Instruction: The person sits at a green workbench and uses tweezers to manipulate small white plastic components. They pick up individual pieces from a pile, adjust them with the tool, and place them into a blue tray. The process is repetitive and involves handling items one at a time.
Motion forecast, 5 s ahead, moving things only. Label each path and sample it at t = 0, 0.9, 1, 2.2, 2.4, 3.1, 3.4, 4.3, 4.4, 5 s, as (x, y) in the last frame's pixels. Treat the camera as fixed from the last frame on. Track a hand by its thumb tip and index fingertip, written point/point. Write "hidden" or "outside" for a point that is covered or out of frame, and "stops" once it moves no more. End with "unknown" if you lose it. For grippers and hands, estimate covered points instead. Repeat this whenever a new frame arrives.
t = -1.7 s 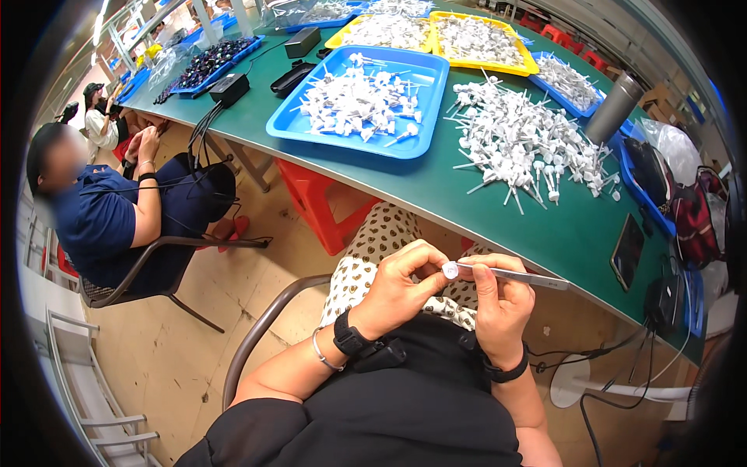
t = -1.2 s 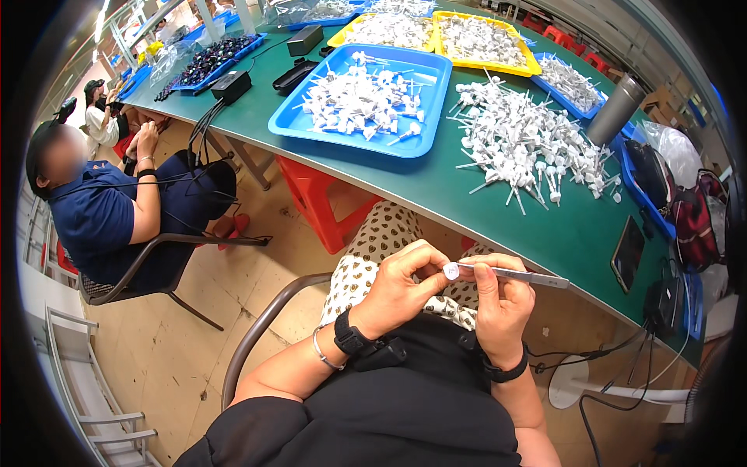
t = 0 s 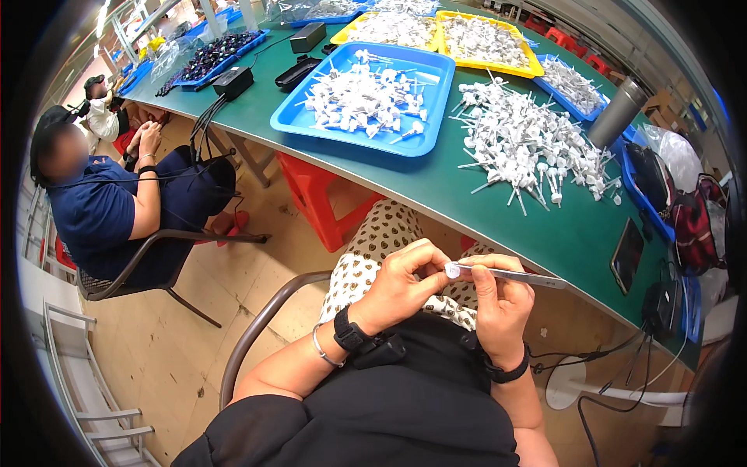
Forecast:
metal tweezers: (515, 276) (509, 278) (508, 278) (514, 271) (511, 276) (580, 264) (579, 265) (531, 276) (528, 277) (519, 275)
left hand: (453, 275)/(447, 271) (455, 278)/(449, 274) (455, 279)/(449, 274) (451, 274)/(445, 271) (452, 275)/(447, 272) (393, 117)/(394, 86) (478, 169)/(477, 159) (456, 275)/(460, 268) stops
right hand: (474, 267)/(475, 261) (467, 270)/(468, 268) (466, 271)/(467, 268) (476, 263)/(474, 260) (471, 266)/(472, 264) (558, 251)/(555, 243) (555, 252)/(554, 246) (497, 268)/(496, 259) (494, 267)/(492, 259) (483, 266)/(481, 261)

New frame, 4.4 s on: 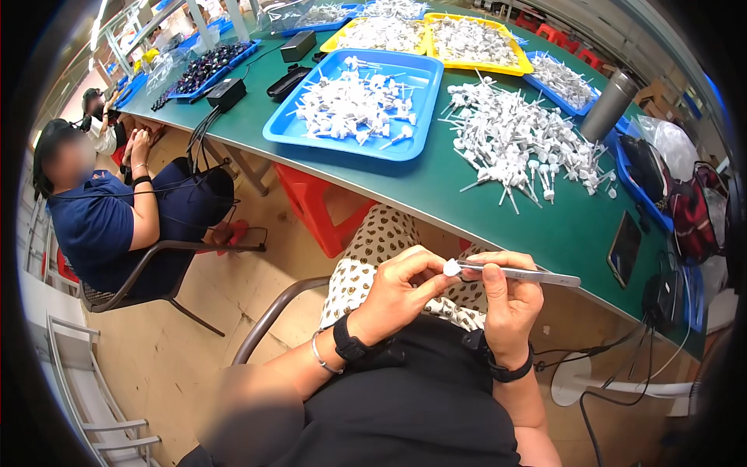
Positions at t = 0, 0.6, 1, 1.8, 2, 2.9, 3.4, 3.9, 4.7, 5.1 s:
metal tweezers: (521, 274) (512, 273) (510, 272) stops
right hand: (485, 266)/(484, 258) (475, 266)/(473, 261) (472, 265)/(471, 260) (474, 261)/(470, 259) (475, 259)/(471, 258) (471, 264)/(468, 260) stops

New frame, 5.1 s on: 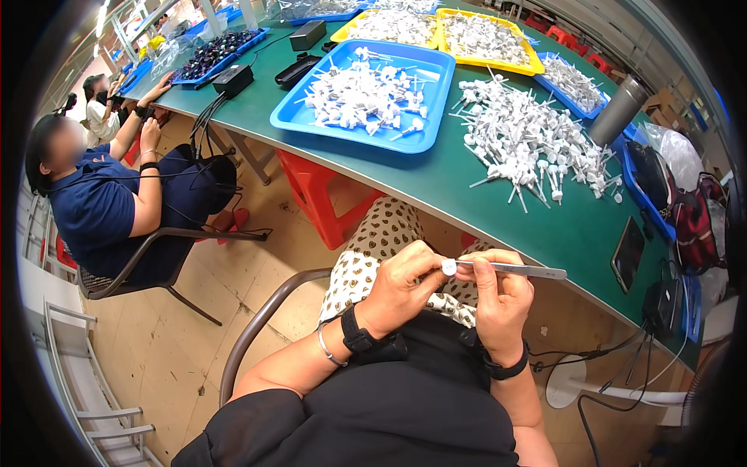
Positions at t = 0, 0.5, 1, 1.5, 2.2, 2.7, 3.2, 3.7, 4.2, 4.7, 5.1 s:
metal tweezers: (514, 269) (513, 266) (512, 272) (513, 270) (521, 263) (531, 260) (536, 257) (582, 255) (591, 258) (548, 264) (527, 266)
white plastic stemmed part: (448, 267) (449, 267) (449, 268) (450, 268) (446, 264) (447, 259) (438, 240) hidden hidden hidden hidden
white plastic stemmed part: (487, 177) (487, 177) (487, 177) (487, 177) (487, 177) (487, 177) (487, 177) (487, 177) (474, 210) (461, 242) (460, 258)
left hand: (449, 271)/(448, 264) (448, 270)/(450, 264) (449, 271)/(449, 264) (448, 272)/(453, 263) (448, 269)/(454, 264) (449, 269)/(454, 262) (444, 254)/(451, 247) (443, 125)/(442, 105) (490, 158)/(480, 155) (461, 254)/(469, 247) (454, 267)/(463, 256)
right hand: (476, 260)/(473, 258) (476, 261)/(472, 258) (472, 264)/(472, 259) (472, 262)/(471, 259) (487, 258)/(485, 251) (504, 253)/(503, 245) (512, 252)/(510, 243) (569, 246)/(560, 238) (578, 247)/(569, 239) (525, 257)/(522, 246) (494, 258)/(490, 251)

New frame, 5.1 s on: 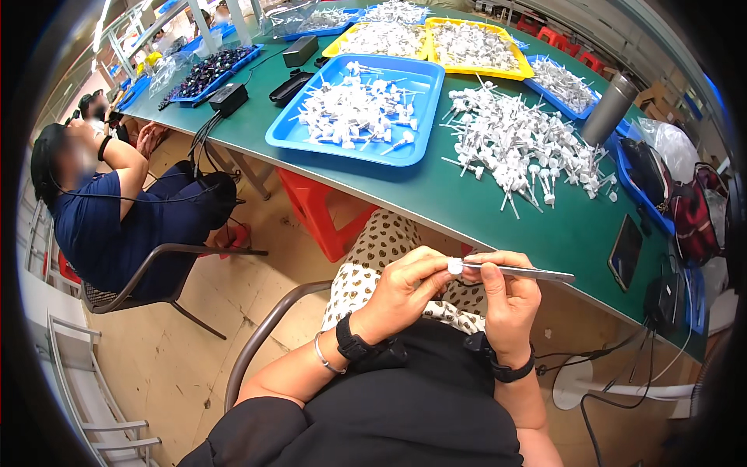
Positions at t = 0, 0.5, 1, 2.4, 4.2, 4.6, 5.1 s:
right hand: (486, 264)/(482, 258) (489, 262)/(483, 258) (485, 263)/(480, 259) (472, 270)/(472, 265) (476, 263)/(471, 263) stops

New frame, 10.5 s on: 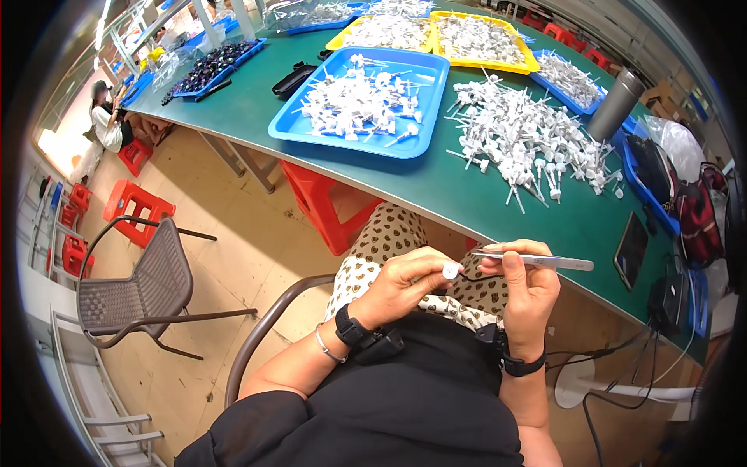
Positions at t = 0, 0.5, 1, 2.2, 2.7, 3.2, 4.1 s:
metal tweezers: (533, 259) (514, 271) (507, 278) (543, 262) (566, 258) (598, 257) (551, 262)
left hand: (448, 277)/(460, 268) (447, 276)/(457, 267) (448, 275)/(457, 265) (432, 265)/(444, 251) (377, 103)/(371, 80) (517, 185)/(503, 176) (473, 259)/(481, 254)
right hand: (506, 254)/(505, 245) (476, 266)/(472, 261) (465, 267)/(468, 262) (511, 254)/(511, 245) (543, 248)/(540, 239) (580, 244)/(577, 234) (529, 253)/(526, 245)

